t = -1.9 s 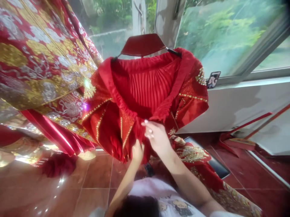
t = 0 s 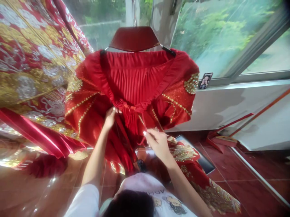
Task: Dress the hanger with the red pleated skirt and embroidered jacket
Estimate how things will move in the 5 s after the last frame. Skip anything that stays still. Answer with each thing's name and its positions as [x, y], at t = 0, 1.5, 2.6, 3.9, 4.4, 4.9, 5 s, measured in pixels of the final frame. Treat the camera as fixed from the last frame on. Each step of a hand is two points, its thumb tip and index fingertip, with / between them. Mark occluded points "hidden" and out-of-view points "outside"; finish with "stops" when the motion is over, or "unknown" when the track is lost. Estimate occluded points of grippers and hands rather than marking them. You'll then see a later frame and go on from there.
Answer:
red pleated skirt: [134, 112] [140, 113] [141, 113] [137, 117] [139, 117] [136, 121] [137, 122]
left hand: [115, 108]/[117, 114] [126, 121]/[121, 119] [130, 129]/[125, 138] [132, 105]/[132, 99] [133, 105]/[132, 101] [117, 92]/[104, 88] [107, 86]/[91, 85]
right hand: [144, 132]/[145, 140] [131, 134]/[130, 136] [134, 132]/[130, 131] [144, 104]/[142, 104] [141, 100]/[144, 102] [160, 81]/[162, 74] [168, 77]/[168, 71]

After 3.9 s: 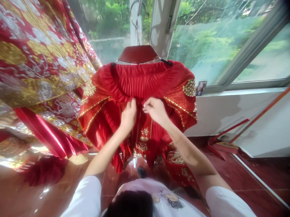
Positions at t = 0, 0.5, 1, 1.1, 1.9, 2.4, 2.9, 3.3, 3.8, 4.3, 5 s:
red pleated skirt: [140, 118] [141, 117] [140, 118] [141, 119] [140, 117] [140, 119] [140, 119] [140, 118] [140, 118] [141, 115] [144, 114]
left hand: [135, 107]/[134, 102] [136, 106]/[135, 103] [125, 94]/[114, 91] [117, 89]/[104, 88] [141, 88]/[140, 90] [139, 94]/[139, 96] [131, 95]/[130, 97] [133, 87]/[127, 93] [133, 87]/[124, 96] [121, 80]/[119, 81] [107, 74]/[103, 69]
right hand: [146, 106]/[144, 106] [143, 103]/[146, 104] [159, 86]/[161, 80] [166, 83]/[166, 78] [145, 86]/[152, 57] [144, 91]/[140, 71] [154, 89]/[148, 73] [153, 84]/[152, 70] [153, 80]/[154, 77] [183, 71]/[183, 63] [186, 61]/[193, 72]

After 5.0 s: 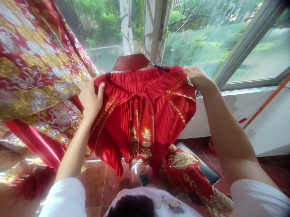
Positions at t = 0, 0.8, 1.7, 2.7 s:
red pleated skirt: [140, 121] [141, 120] [139, 120] [134, 118]
left hand: [102, 83]/[98, 78] [104, 81]/[100, 86] [99, 94]/[95, 92] [113, 115]/[117, 113]
right hand: [179, 68]/[186, 78] [143, 98]/[140, 98] [190, 75]/[185, 81] [166, 110]/[160, 105]

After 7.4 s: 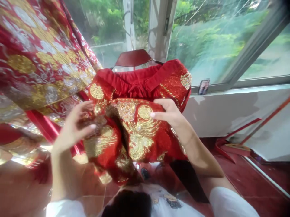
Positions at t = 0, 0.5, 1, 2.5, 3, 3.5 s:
red and gold embroidered jacket: [129, 136] [112, 157] [94, 158] [135, 118] [125, 111] [119, 118]
brown wooden clip hanger: [133, 58] [133, 58] [133, 58] [142, 50] [140, 58] [136, 57]
left hand: [98, 127]/[93, 103] [94, 147]/[97, 130] [71, 138]/[75, 125] [120, 75]/[121, 78] [125, 78]/[126, 73] [127, 77]/[124, 60]
right hand: [145, 117]/[148, 114] [111, 137]/[119, 135] [89, 123]/[95, 124] [137, 70]/[130, 73] [138, 59]/[138, 54] [136, 58]/[144, 62]

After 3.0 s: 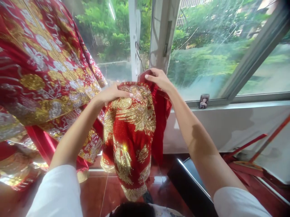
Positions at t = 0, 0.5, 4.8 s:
red and gold embroidered jacket: [130, 130] [123, 137] [122, 114]
brown wooden clip hanger: [145, 77] [141, 77] [139, 79]
left hand: [132, 97]/[132, 91] [134, 96]/[131, 81] [162, 64]/[165, 63]
right hand: [143, 78]/[142, 74] [141, 78]/[148, 81] [221, 48]/[222, 47]

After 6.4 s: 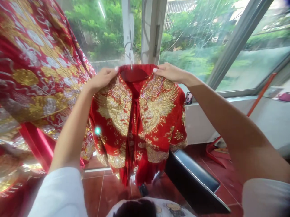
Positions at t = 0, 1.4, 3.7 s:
red and gold embroidered jacket: [140, 118] [132, 119] [139, 110]
left hand: [117, 71]/[111, 81] [141, 160]/[145, 159] unknown

